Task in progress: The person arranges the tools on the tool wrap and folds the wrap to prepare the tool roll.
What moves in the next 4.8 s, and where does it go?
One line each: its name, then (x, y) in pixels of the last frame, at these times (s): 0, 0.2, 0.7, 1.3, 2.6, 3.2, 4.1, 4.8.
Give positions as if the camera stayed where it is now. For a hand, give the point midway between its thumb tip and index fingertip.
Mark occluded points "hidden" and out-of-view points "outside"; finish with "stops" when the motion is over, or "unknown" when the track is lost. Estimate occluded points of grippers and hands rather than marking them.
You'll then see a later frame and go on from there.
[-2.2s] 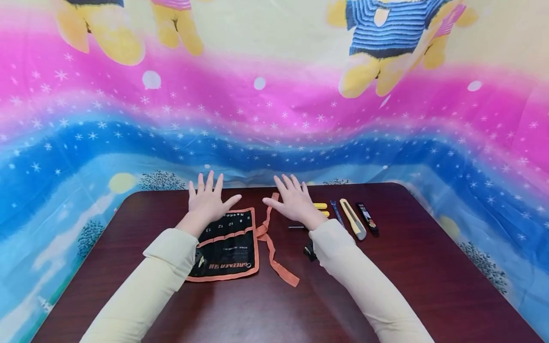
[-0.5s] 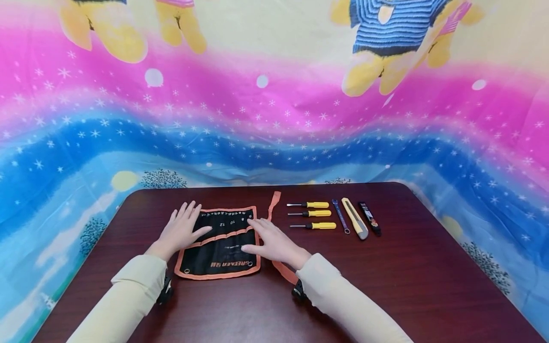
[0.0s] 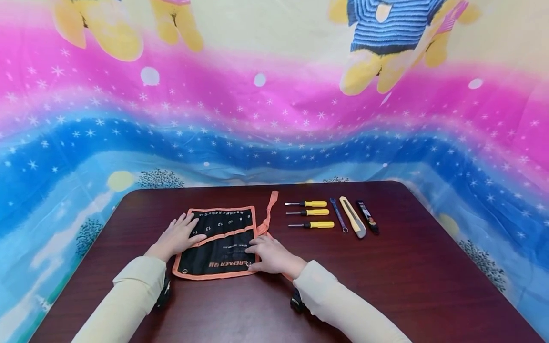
black tool wrap with orange trim: (218, 244) (218, 244) (218, 245) (217, 251) (230, 253) stops
left hand: (203, 228) (202, 228) (197, 236) (188, 245) (205, 255) unknown
right hand: (248, 260) (249, 262) (251, 258) (249, 250) (260, 241) (263, 242) (269, 226) (304, 205)

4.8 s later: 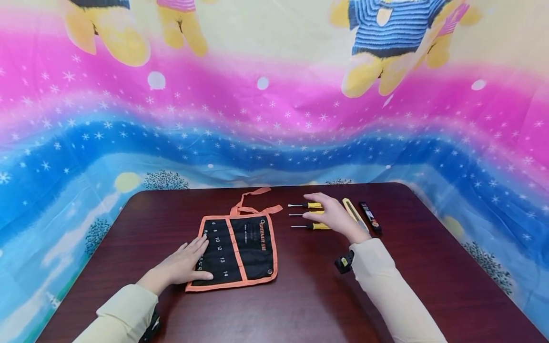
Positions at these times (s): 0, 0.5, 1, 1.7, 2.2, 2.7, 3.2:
right hand: (307, 206) (342, 196) (371, 202) (378, 219) (378, 224) (383, 226) (380, 218)

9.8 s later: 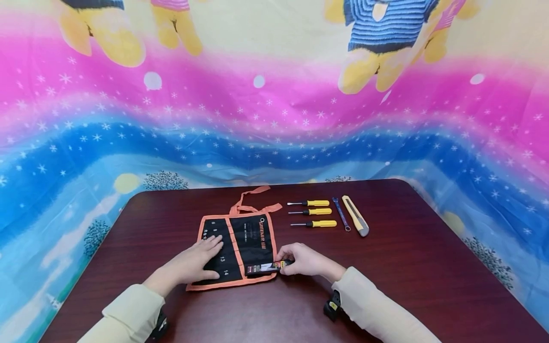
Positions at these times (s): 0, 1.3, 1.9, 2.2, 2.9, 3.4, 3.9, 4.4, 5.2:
black blade case with printed label: (268, 267) (268, 266) (264, 268) (258, 270) (255, 270) (255, 269) (251, 271) stops
left hand: (225, 261) (245, 278) (246, 277) (246, 272) (223, 260) (209, 260) unknown
right hand: (280, 268) (281, 267) (273, 271) (265, 271) (264, 272) (266, 271) (256, 273) (249, 272) (251, 261)

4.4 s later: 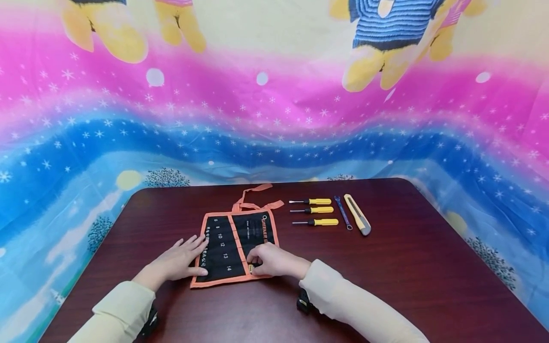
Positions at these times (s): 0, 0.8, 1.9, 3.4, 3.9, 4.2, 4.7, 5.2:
right hand: (250, 270) (253, 259) (306, 197) (360, 201) (363, 212) (363, 216) (365, 221) (366, 223)

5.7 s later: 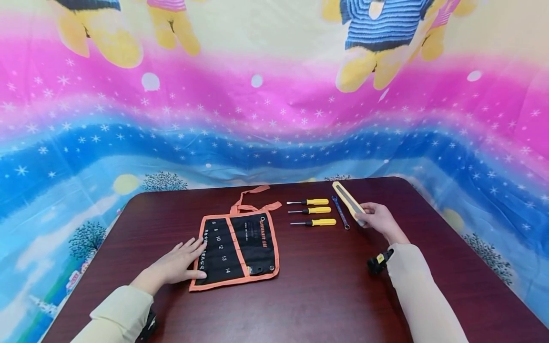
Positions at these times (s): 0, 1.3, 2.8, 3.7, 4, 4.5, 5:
pale yellow utility knife: (350, 204) (311, 203) (273, 241) (269, 250) (265, 249) (259, 251) (254, 252)
right hand: (361, 211) (324, 209) (288, 239) (284, 245) (281, 246) (275, 250) (268, 250)

